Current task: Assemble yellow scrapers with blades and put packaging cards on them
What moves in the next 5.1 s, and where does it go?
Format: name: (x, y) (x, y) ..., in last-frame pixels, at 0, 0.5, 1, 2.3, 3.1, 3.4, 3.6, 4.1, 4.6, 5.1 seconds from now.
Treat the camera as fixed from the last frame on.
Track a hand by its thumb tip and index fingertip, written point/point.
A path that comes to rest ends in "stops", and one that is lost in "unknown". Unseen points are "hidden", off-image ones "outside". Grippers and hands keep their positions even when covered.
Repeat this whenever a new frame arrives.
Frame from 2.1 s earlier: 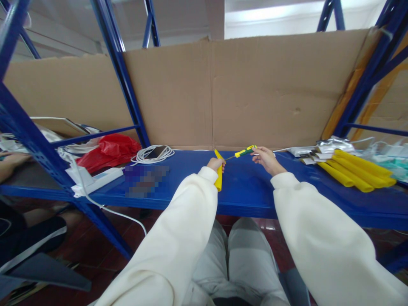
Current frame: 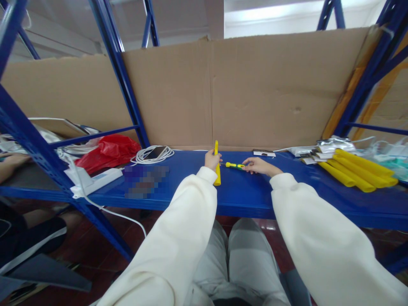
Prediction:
yellow plastic scraper: (217, 164) (224, 162) (231, 161) (234, 163) stops
left hand: (221, 155)/(220, 149) (225, 163)/(228, 155) (229, 165)/(235, 159) (233, 167)/(239, 162) stops
right hand: (239, 170)/(242, 166) (264, 155)/(261, 154) (274, 162)/(272, 158) (255, 160)/(256, 162) (242, 162)/(242, 163) stops

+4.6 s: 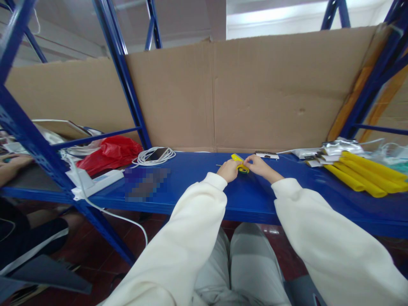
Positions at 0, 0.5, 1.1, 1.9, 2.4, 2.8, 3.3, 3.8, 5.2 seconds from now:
yellow plastic scraper: (237, 162) (237, 162) (237, 161) (232, 161) (230, 168) stops
left hand: (234, 168)/(242, 163) (235, 168)/(243, 163) (235, 169)/(242, 160) (236, 161)/(241, 149) (235, 159)/(230, 149) (238, 161)/(234, 150) (239, 161)/(234, 150) (239, 162)/(235, 151) (237, 162)/(233, 153)
right hand: (245, 163)/(243, 165) (244, 163)/(245, 164) (244, 162)/(245, 158) (260, 150)/(257, 151) unknown

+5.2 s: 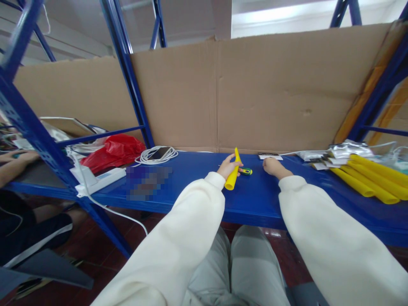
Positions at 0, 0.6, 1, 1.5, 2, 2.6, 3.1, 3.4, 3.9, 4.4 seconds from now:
green and yellow screwdriver: (244, 171) (244, 171) (244, 171) (244, 171) (244, 171) (245, 167) (256, 156) (258, 151) stops
left hand: (240, 163)/(235, 154) (244, 165)/(242, 156) (243, 166)/(242, 156) (246, 165)/(243, 155) (244, 164)/(242, 155) (235, 163)/(232, 154) stops
right hand: (267, 166)/(263, 167) (243, 158)/(246, 156) (243, 158)/(247, 156) (243, 157)/(248, 156) (244, 155)/(248, 156) (244, 171)/(245, 169) (258, 148)/(261, 153) (264, 142)/(266, 150) stops

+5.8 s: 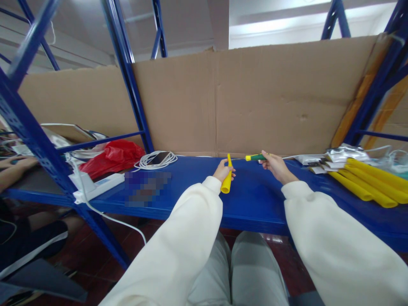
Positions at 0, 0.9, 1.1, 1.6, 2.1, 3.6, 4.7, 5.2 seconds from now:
right hand: (259, 149)/(262, 157) (260, 149)/(262, 155) (264, 145)/(260, 150) (262, 148)/(263, 154) (266, 145)/(260, 150) (263, 151)/(262, 155) stops

